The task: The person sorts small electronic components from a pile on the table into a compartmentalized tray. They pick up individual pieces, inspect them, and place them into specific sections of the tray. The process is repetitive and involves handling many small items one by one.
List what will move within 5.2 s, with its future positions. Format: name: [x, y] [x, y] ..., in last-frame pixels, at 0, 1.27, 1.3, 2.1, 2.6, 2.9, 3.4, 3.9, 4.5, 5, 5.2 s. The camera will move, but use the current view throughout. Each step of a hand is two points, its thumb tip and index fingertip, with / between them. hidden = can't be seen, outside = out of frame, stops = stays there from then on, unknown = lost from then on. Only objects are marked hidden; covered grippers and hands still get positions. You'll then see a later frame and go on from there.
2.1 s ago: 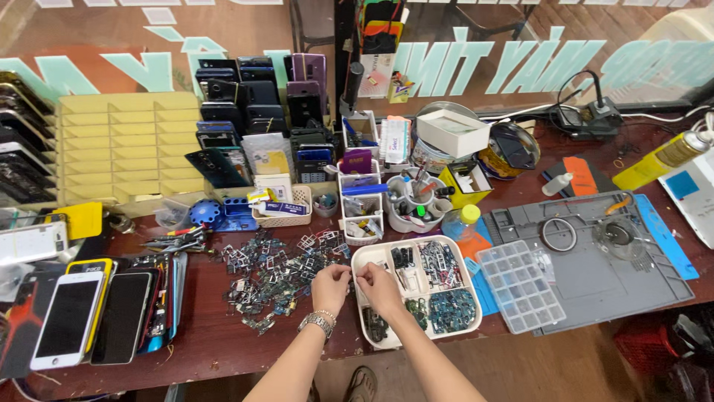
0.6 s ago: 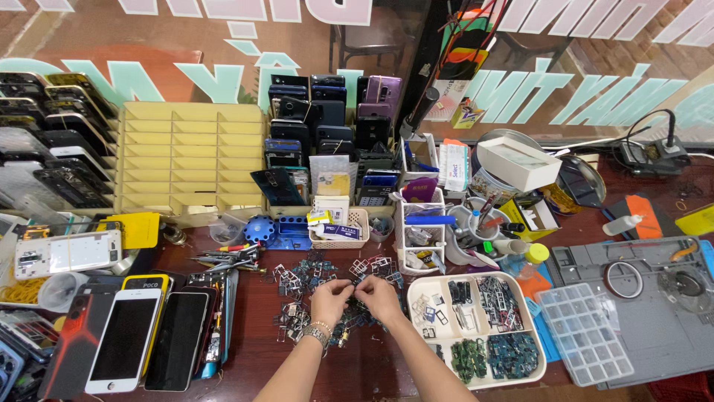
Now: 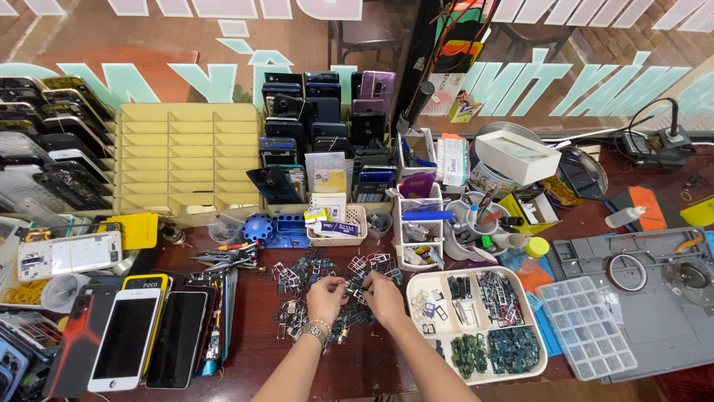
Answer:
dark SIM card tray: hidden [366, 284] [366, 284] [397, 285] [479, 296] [496, 297] hidden hidden hidden hidden hidden
left hand: [343, 284]/[345, 281] [362, 284]/[362, 280] [362, 284]/[363, 281] [393, 280]/[395, 278] [467, 294]/[468, 292] [481, 303]/[483, 299] [426, 284]/[430, 284] [349, 281]/[352, 280] [347, 317]/[344, 312] [344, 296]/[338, 293] [343, 297]/[338, 293]
right hand: [365, 294]/[367, 284] [370, 285]/[371, 283] [371, 285]/[372, 283] [398, 288]/[399, 284] [484, 300]/[485, 299] [505, 300]/[507, 297] [437, 289]/[436, 287] [380, 297]/[381, 291] [367, 306]/[369, 298] [361, 319]/[355, 307] [358, 317]/[353, 306]

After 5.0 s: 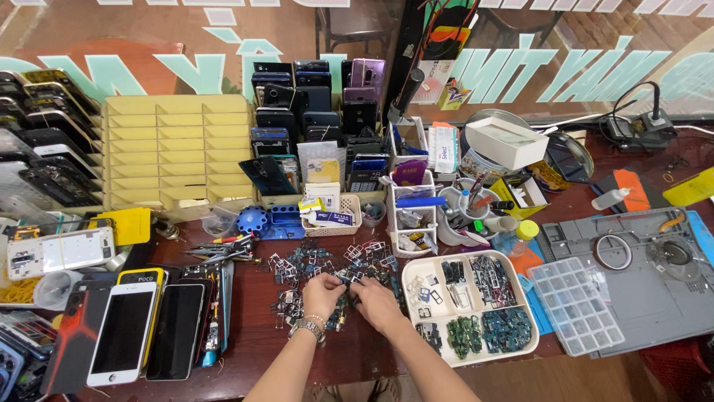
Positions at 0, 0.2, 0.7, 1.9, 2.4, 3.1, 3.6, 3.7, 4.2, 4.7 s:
blue SIM card tray: [348, 284] [344, 284] [343, 277] [448, 284] [484, 269] hidden hidden hidden hidden hidden
left hand: [343, 287]/[337, 284] [342, 288]/[337, 284] [335, 281]/[335, 279] [443, 283]/[443, 281] [475, 283]/[476, 270] [419, 272]/[421, 268] [352, 272]/[355, 270] [347, 274]/[349, 272] [344, 281]/[347, 279] [354, 274]/[356, 273]
right hand: [361, 308]/[355, 297] [358, 307]/[353, 296] [352, 294]/[356, 288] [455, 289]/[458, 286] [489, 271]/[491, 267] [430, 264]/[430, 263] [378, 282]/[379, 276] [375, 286]/[373, 279] [367, 292]/[371, 284] [362, 283]/[365, 280]

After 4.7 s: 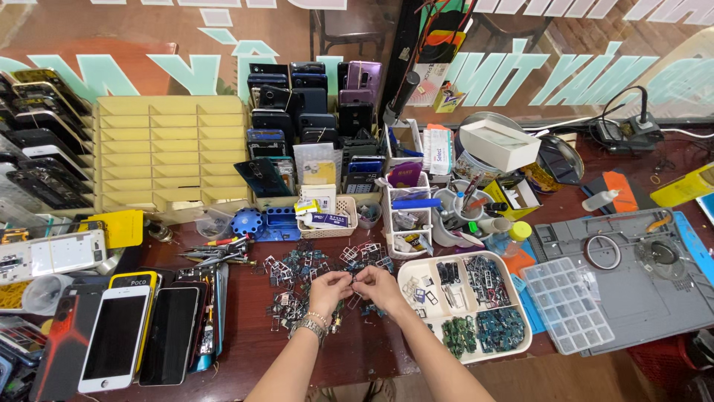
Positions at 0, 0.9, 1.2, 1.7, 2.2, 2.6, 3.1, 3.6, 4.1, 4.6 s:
silver SIM card tray: [353, 284] [375, 276] [410, 280] [467, 289] hidden hidden hidden hidden hidden hidden
left hand: [348, 277]/[350, 276] [368, 276]/[368, 271] [402, 281]/[403, 276] [458, 290]/[459, 284] [439, 281]/[443, 278] [384, 276]/[390, 274] [318, 284]/[315, 280] [305, 291]/[306, 289] [321, 308]/[317, 300] [327, 293]/[322, 291]
right hand: [355, 286]/[359, 283] [378, 276]/[380, 279] [409, 286]/[411, 284] [474, 292]/[478, 289] [454, 277]/[455, 272] [398, 285]/[398, 282] [356, 293]/[355, 289] [330, 302]/[336, 288] [338, 301]/[340, 287] [340, 295]/[341, 290]

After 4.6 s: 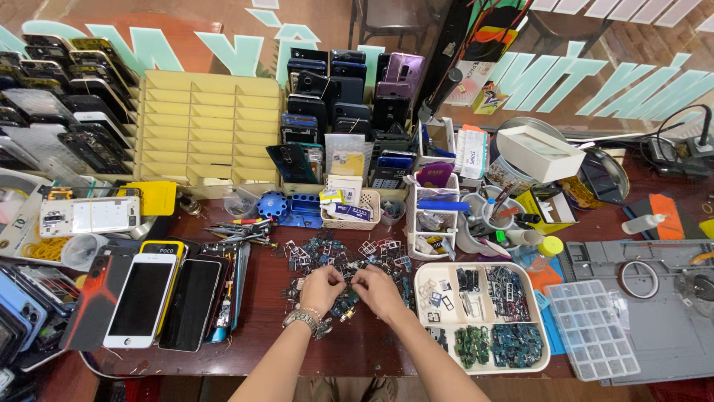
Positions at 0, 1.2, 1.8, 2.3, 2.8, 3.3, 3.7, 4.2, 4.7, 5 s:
small blue circuit board: [348, 279] [430, 301] [427, 312] [460, 312] [523, 330] hidden hidden hidden hidden hidden
left hand: [344, 285]/[339, 282] [423, 303]/[423, 300] [421, 304]/[419, 301] [455, 315]/[454, 315] [491, 329]/[492, 325] [495, 334]/[496, 324] [434, 296]/[434, 290] [382, 279]/[380, 274] [358, 275]/[355, 262] [354, 274]/[353, 262]
right hand: [356, 289]/[358, 284] [439, 303]/[435, 301] [432, 325]/[438, 322] [467, 321]/[463, 312] [527, 336]/[531, 330] [513, 325]/[515, 318] [446, 298]/[448, 294] [396, 285]/[397, 278] [375, 276]/[375, 255] [368, 280]/[367, 256]

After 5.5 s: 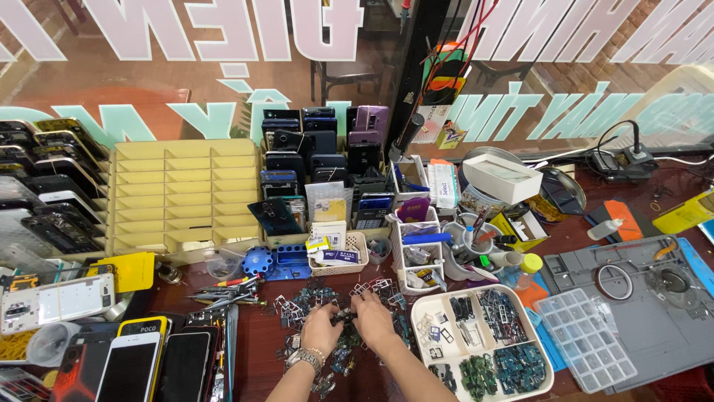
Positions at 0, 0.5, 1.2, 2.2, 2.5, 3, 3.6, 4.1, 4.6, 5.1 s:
small black phone part: [344, 316] [351, 310] [376, 304] [363, 308] [371, 314] [455, 321] [483, 315] hidden hidden hidden
left hand: [341, 324]/[336, 311] [347, 311]/[345, 303] [353, 310]/[355, 307] [355, 310]/[358, 308] [364, 318]/[365, 313] [435, 335]/[432, 331] [475, 322]/[475, 316] [468, 319]/[467, 310] [373, 321]/[372, 319] [348, 329]/[346, 325]
right hand: [357, 323]/[355, 309] [355, 309]/[361, 304] [381, 305]/[377, 301] [372, 311]/[373, 305] [375, 320]/[380, 317] [457, 327]/[460, 322] [488, 321]/[488, 316] [481, 314]/[481, 307] [399, 327]/[398, 319] [369, 348]/[372, 324]

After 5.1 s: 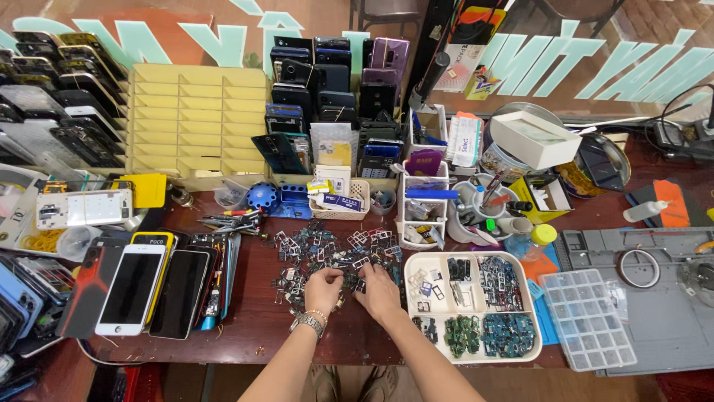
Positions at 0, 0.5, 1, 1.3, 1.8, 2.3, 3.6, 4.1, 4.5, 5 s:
white SIM card tray: hidden [359, 263] [384, 263] [386, 268] [382, 273] [391, 270] hidden hidden hidden hidden
left hand: [341, 276]/[340, 273] [347, 279]/[348, 274] [365, 285]/[360, 276] [362, 283]/[358, 279] [362, 278]/[356, 274] [386, 269]/[387, 266] [361, 256]/[363, 253] [317, 269]/[317, 266] [322, 276]/[324, 273] [327, 274]/[328, 271]
right hand: [357, 297]/[363, 275] [360, 288]/[365, 272] [385, 266]/[384, 266] [388, 270]/[385, 270] [385, 275]/[381, 274] [392, 279]/[391, 262] [409, 262]/[412, 259] [351, 288]/[352, 276] [343, 290]/[346, 273] [354, 280]/[354, 275]

